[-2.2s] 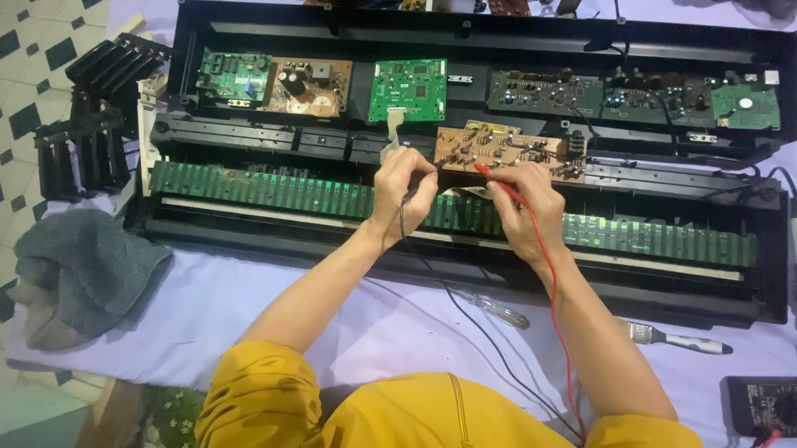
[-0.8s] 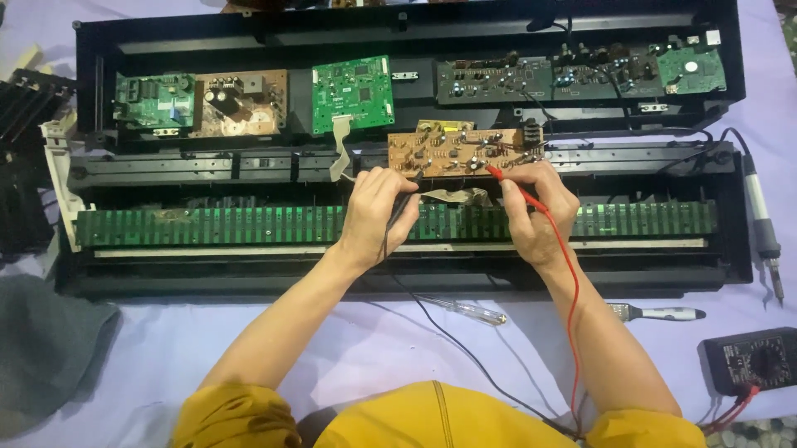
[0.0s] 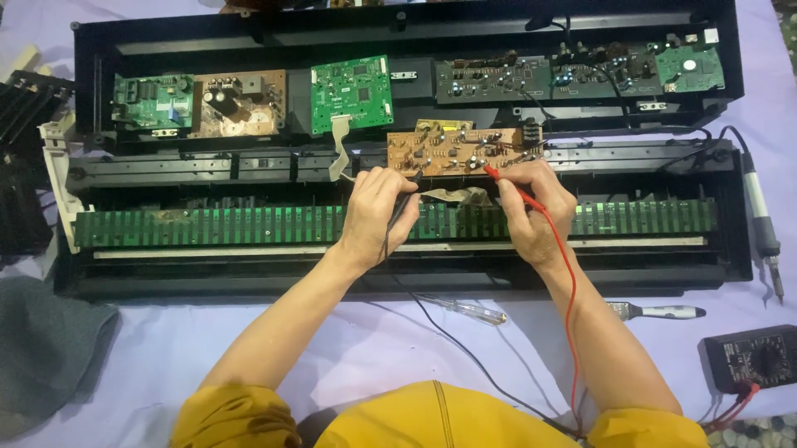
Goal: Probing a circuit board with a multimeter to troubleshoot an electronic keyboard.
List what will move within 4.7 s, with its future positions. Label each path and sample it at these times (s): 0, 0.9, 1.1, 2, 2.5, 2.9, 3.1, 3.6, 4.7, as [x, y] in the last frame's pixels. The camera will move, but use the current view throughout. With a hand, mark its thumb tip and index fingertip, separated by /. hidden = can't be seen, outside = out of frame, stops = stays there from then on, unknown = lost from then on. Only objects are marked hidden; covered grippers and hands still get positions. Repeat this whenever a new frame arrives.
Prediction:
right hand: [503, 176]/[500, 177] [510, 173]/[506, 177] stops

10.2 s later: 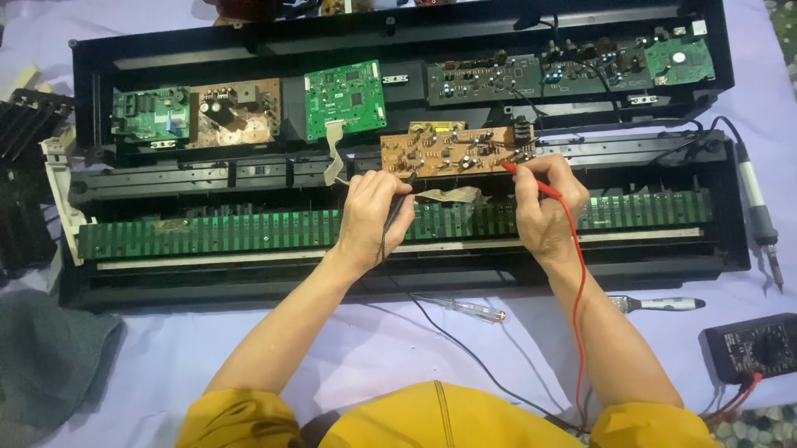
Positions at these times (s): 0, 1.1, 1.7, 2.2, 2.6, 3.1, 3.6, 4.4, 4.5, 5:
red multimeter probe: [533, 182] [532, 184] [526, 183] [525, 183] [528, 182] [530, 183] [529, 182] [511, 195] [506, 204] [489, 245]
black multimeter probe: [398, 203] [400, 202] [400, 202] [400, 202] [400, 202] [400, 202] [399, 201] [389, 211] [388, 219] [388, 254]
left hand: [412, 195]/[411, 191] [414, 195]/[411, 190] [413, 194]/[411, 192] [414, 194]/[412, 192] [413, 195]/[411, 191] [413, 195]/[411, 191] [413, 195]/[411, 191] [403, 203]/[400, 198] [406, 212]/[400, 204] [401, 253]/[401, 245]
right hand: [523, 164]/[520, 172] [524, 167]/[521, 173] [514, 168]/[513, 173] [516, 167]/[514, 173] [521, 165]/[518, 170] [521, 164]/[520, 169] [522, 165]/[520, 170] [502, 178]/[502, 183] [495, 188]/[496, 192] [480, 231]/[480, 235]

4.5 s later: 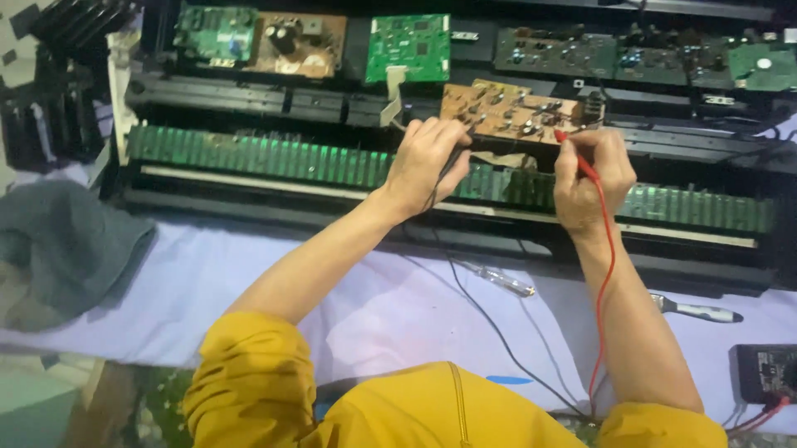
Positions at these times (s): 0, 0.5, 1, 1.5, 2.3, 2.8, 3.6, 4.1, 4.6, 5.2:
red multimeter probe: [577, 157] [551, 198] [559, 204] [551, 209] [548, 173] [545, 166] [549, 167] [541, 165] stops
black multimeter probe: [452, 157] [445, 196] [451, 204] [444, 207] [426, 153] [423, 151] [420, 159] [425, 168] [419, 162] [419, 161]
left hand: [471, 152]/[468, 142] [458, 196]/[461, 186] [466, 204]/[468, 195] [461, 206]/[460, 197] [444, 143]/[440, 139] [441, 139]/[438, 139] [440, 145]/[436, 148] [445, 157]/[443, 156] [436, 148]/[434, 151] [436, 148]/[434, 150]
right hand: [568, 138]/[568, 143] [544, 183]/[545, 185] [548, 193]/[551, 194] [538, 195]/[541, 196] [539, 161]/[539, 159] [537, 155]/[535, 155] [539, 156]/[544, 153] [530, 153]/[528, 151] stops

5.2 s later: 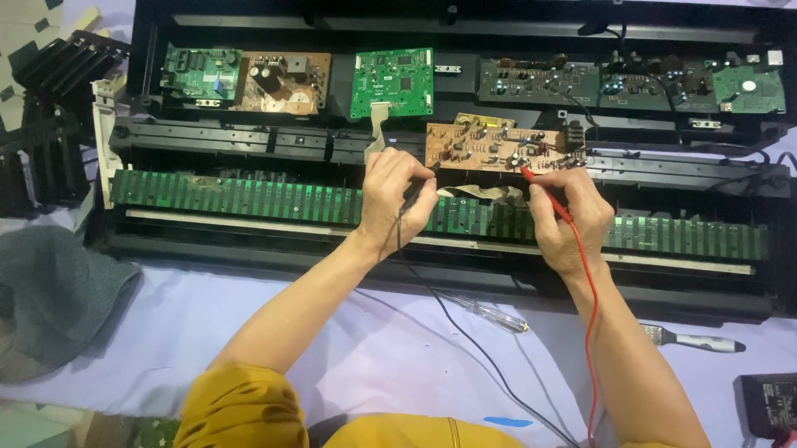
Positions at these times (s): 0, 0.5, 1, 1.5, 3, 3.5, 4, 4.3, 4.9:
red multimeter probe: [548, 195] [546, 196] [545, 196] [546, 195] [545, 194] [546, 194] [553, 193] [603, 167] [594, 173]
black multimeter probe: [415, 190] [415, 191] [418, 190] [419, 193] [417, 195] [416, 195] [433, 202] [440, 200] [440, 196]
left hand: [434, 176]/[431, 179] [433, 176]/[431, 178] [435, 176]/[432, 178] [434, 178]/[433, 182] [432, 181]/[431, 185] [432, 178]/[433, 185] [451, 191]/[451, 192] [459, 191]/[456, 189] [460, 193]/[460, 183]
right hand: [536, 182]/[533, 182] [535, 182]/[532, 181] [533, 182]/[532, 183] [534, 182]/[533, 182] [533, 181]/[535, 179] [535, 181]/[534, 181] [541, 176]/[542, 175] [583, 161]/[586, 157] [578, 162]/[575, 163]

